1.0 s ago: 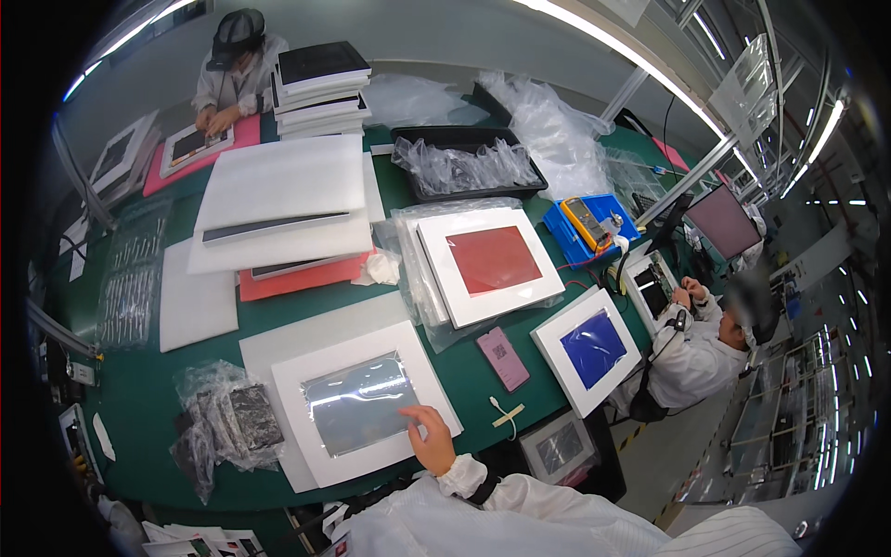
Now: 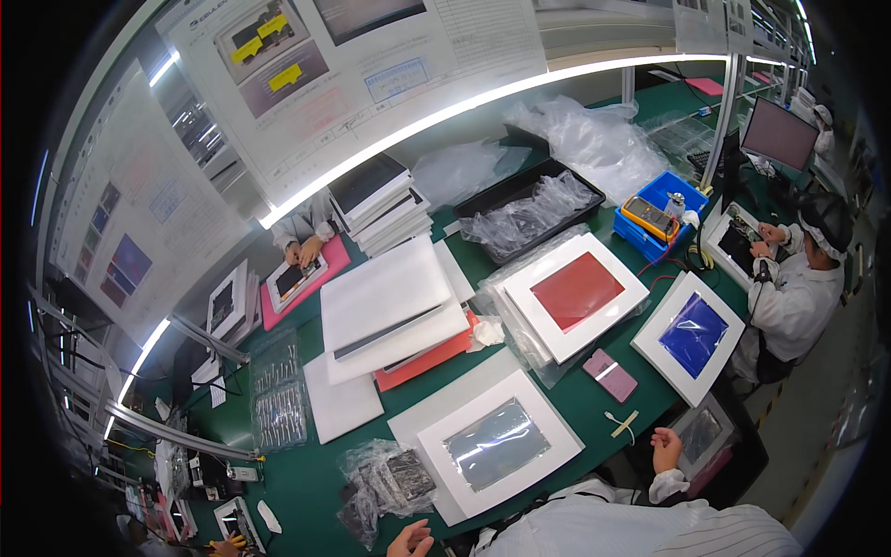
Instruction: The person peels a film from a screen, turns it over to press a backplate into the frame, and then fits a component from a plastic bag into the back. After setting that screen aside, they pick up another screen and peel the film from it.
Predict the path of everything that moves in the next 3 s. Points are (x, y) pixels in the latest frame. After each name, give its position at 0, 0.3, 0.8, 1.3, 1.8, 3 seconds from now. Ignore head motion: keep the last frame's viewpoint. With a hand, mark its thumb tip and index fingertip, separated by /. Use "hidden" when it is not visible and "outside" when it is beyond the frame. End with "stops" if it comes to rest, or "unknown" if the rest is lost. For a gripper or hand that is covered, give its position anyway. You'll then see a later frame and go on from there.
white-framed screen with red film: (576, 291) (576, 291) (565, 298) (561, 296) (558, 291) (589, 278)
left hand: (432, 537)/(426, 521) (500, 472)/(500, 456) (540, 367)/(516, 358) (525, 374)/(503, 364) (514, 377)/(501, 365) (557, 345)/(545, 340)
right hand: (660, 437)/(657, 429) (666, 361)/(663, 355) (633, 295)/(630, 300) (622, 288)/(624, 302) (627, 289)/(622, 288) (590, 344)/(583, 312)

